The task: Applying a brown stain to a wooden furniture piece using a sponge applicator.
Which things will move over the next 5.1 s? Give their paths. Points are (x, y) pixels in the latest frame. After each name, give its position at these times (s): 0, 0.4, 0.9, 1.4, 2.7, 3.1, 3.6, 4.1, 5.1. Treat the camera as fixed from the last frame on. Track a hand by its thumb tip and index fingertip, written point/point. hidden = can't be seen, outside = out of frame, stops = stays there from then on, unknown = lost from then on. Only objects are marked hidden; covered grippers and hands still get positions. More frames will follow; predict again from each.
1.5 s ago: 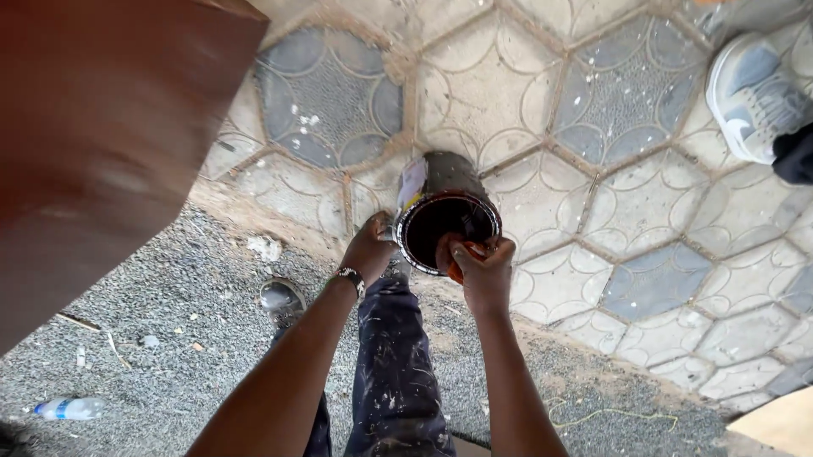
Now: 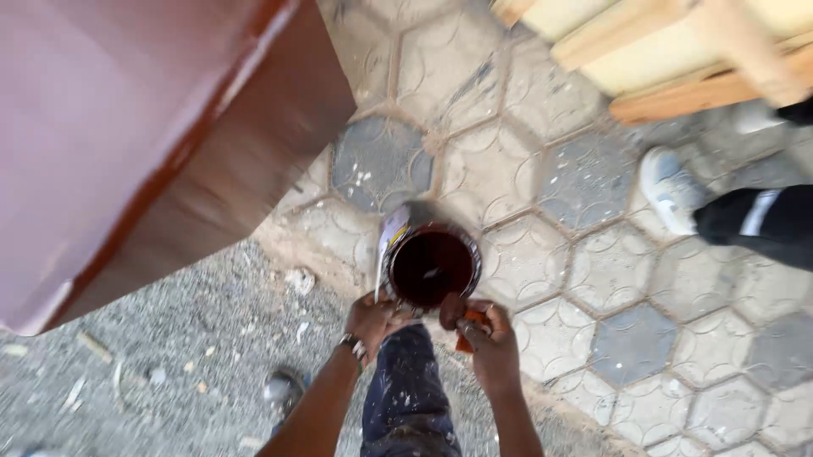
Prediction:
open can of brown stain: (429, 259) (323, 414) outside outside outside (797, 44) hidden outside outside
stain-soaked orange sponge: (462, 320) outside outside outside outside outside (518, 160) (255, 325) (55, 451)
left hand: (400, 307)/(396, 302) (278, 449)/outside outside outside (699, 114)/(727, 84) (801, 369)/(787, 366) outside outside outside
right hand: (463, 323)/(468, 308) outside outside outside unknown

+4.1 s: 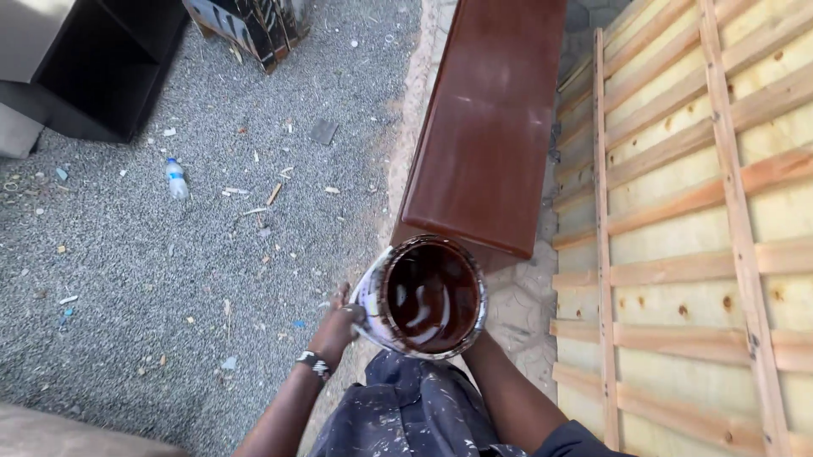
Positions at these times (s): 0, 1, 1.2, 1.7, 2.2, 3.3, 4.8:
open can of brown stain: (423, 298) (327, 149) (344, 146) (388, 116) (399, 58) (394, 32) (387, 49)
stain-soaked orange sponge: (469, 283) (359, 236) (355, 224) (423, 178) (388, 45) (381, 47) (367, 34)
left hand: (367, 318)/(352, 281) (279, 130)/(285, 129) (299, 132)/(307, 127) (347, 98)/(355, 100) (391, 28)/(408, 40) (392, 0)/(423, 28) (383, 13)/(410, 32)
right hand: (424, 261)/(428, 260) (371, 230)/(369, 235) (368, 217)/(368, 221) (433, 173)/(450, 167) (390, 36)/(407, 52) (388, 46)/(387, 58) (378, 33)/(382, 39)

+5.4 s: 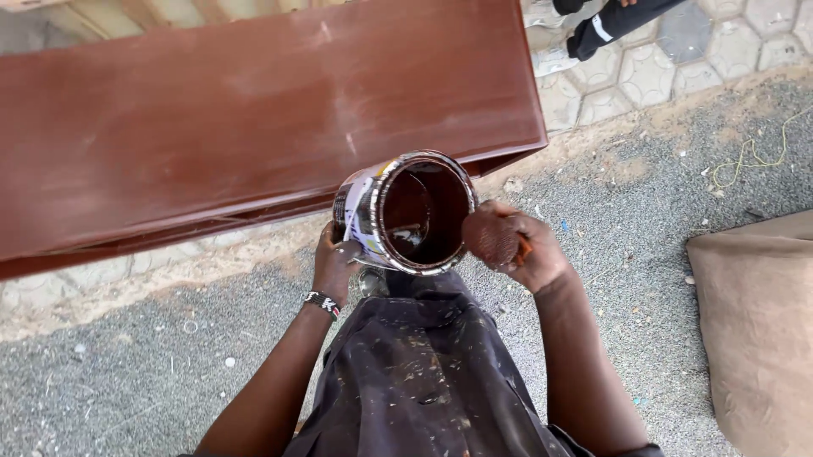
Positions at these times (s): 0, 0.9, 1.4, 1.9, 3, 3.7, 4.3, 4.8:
open can of brown stain: (406, 213) (409, 104) (390, 85) (398, 59) (401, 46) (406, 46) (414, 55) (400, 66)
stain-soaked orange sponge: (497, 239) (505, 163) (494, 157) (530, 156) (482, 138) (387, 182) (449, 188) (569, 136)
left hand: (363, 245)/(353, 218) (375, 152)/(373, 153) (356, 130)/(363, 127) (380, 98)/(382, 92) (384, 77)/(401, 79) (390, 74)/(399, 72) (397, 78)/(400, 75) (383, 92)/(388, 89)
right hand: (502, 229)/(479, 209) (514, 156)/(514, 160) (484, 162)/(481, 157) (517, 160)/(517, 162) (473, 149)/(470, 141) (386, 196)/(391, 189) (454, 200)/(446, 196) (558, 141)/(558, 138)

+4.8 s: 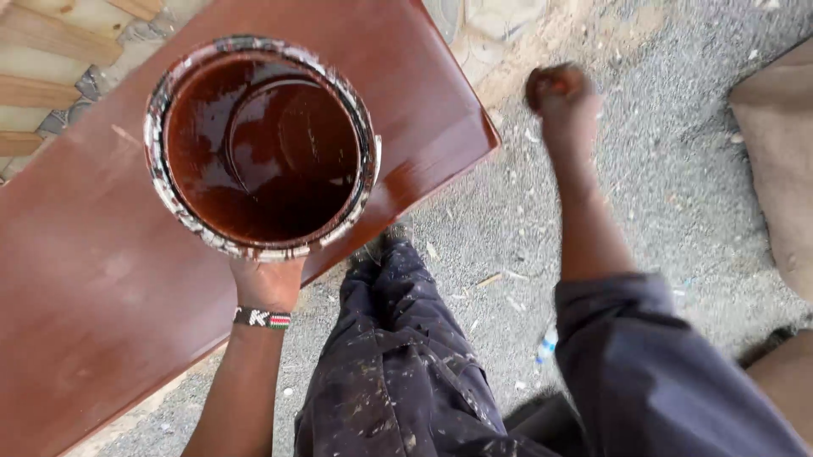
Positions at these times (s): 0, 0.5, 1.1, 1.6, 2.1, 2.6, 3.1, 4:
open can of brown stain: (262, 149) (217, 158) (206, 172) (250, 200) (183, 239) (221, 292) (257, 393) outside
stain-soaked orange sponge: (547, 88) (495, 90) (494, 63) (513, 154) (339, 235) (382, 365) outside outside
left hand: (256, 210)/(265, 182) (226, 234)/(238, 206) (220, 254)/(235, 224) (220, 274)/(236, 236) (163, 327)/(189, 276) (193, 356)/(185, 331) (199, 433)/(186, 356) outside/(120, 413)
right hand: (533, 99)/(531, 96) (480, 101)/(478, 98) (469, 75)/(478, 65) (523, 144)/(523, 148) (346, 237)/(342, 237) (381, 365)/(374, 355) outside/(232, 438) outside/(235, 447)

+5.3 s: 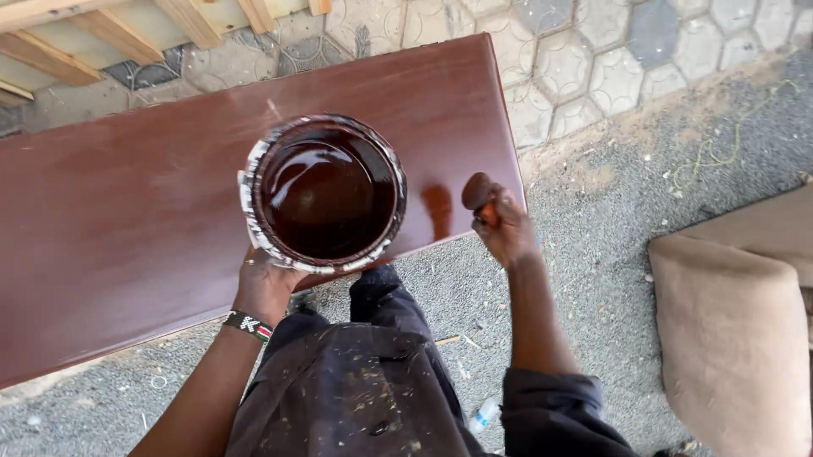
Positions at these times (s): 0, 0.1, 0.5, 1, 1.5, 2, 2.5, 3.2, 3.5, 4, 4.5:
open can of brown stain: (323, 194) (318, 170) (353, 113) (388, 87) (399, 81) (411, 88) (406, 80) (391, 68) (392, 70) (387, 91) (392, 152)
stain-soaked orange sponge: (480, 198) (472, 180) (478, 170) (492, 175) (511, 168) (535, 157) (532, 142) (530, 130) (530, 126) (353, 228) (502, 237)
left hand: (279, 236)/(281, 212) (285, 224)/(292, 203) (332, 167)/(327, 144) (368, 147)/(359, 121) (382, 147)/(375, 114) (384, 146)/(374, 117) (377, 129)/(369, 106) (375, 117)/(368, 98) (379, 119)/(371, 99) (363, 149)/(357, 125) (353, 204)/(338, 186)
right hand: (498, 191)/(494, 190) (478, 173)/(477, 175) (466, 174)/(470, 174) (488, 178)/(480, 175) (500, 168)/(497, 163) (517, 155)/(523, 151) (519, 146)/(517, 143) (395, 173)/(394, 179) (511, 127)/(510, 130) (361, 226)/(362, 228) (510, 235)/(501, 228)

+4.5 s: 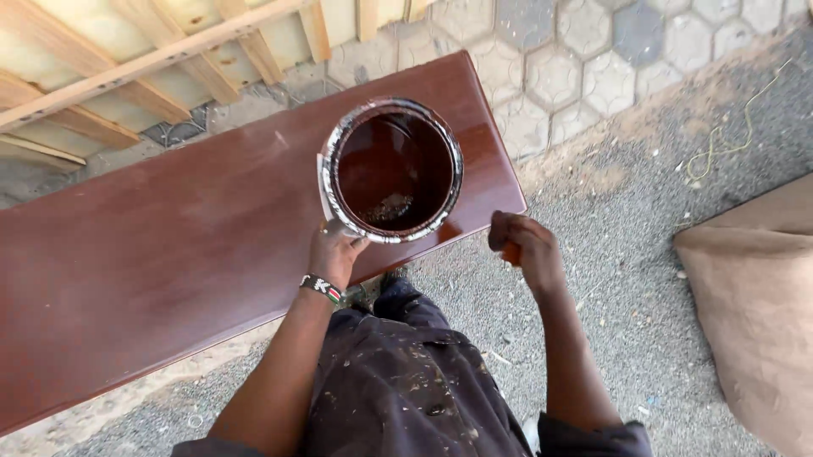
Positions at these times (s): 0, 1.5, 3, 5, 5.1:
open can of brown stain: (390, 170) (423, 243) (404, 201) (338, 64) (341, 62)
stain-soaked orange sponge: (504, 239) (435, 292) (517, 203) (483, 147) (374, 183)
left hand: (359, 220)/(345, 206) (373, 279)/(363, 239) (375, 254)/(368, 248) (329, 115)/(336, 109) (332, 111)/(340, 107)
right hand: (512, 236)/(503, 230) (438, 282)/(424, 265) (516, 197)/(504, 189) (477, 147)/(476, 141) (381, 183)/(381, 178)

